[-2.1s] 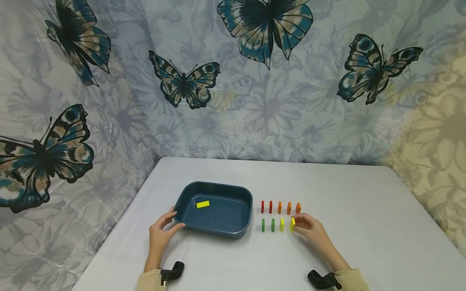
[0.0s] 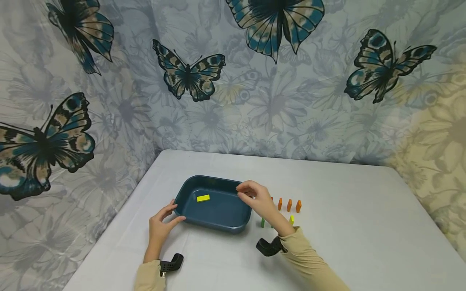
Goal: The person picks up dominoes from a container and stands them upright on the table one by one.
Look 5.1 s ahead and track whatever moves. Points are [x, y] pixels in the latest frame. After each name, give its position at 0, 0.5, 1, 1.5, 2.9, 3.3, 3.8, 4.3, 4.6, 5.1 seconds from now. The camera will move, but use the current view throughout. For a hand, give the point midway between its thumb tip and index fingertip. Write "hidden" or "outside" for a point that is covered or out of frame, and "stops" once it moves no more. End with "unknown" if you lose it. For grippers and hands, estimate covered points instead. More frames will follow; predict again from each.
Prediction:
yellow domino: [203, 197] [203, 197] hidden hidden [239, 212] [288, 212] [313, 212] [303, 220] stops
right hand: [244, 193] [208, 187] [200, 193] [197, 205] [243, 208] [294, 210] [319, 208] [310, 218] [310, 220] [310, 222]

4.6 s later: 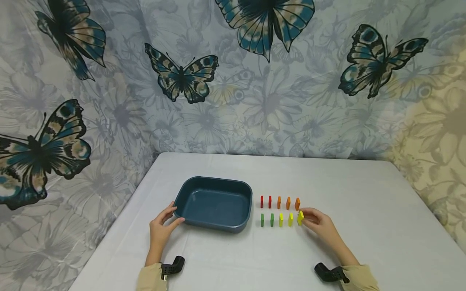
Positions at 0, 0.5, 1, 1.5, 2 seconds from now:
left hand: [185, 215] [185, 215] [187, 209] [224, 160] [245, 150]
right hand: [307, 217] [308, 219] [315, 210] [308, 154] [307, 149]

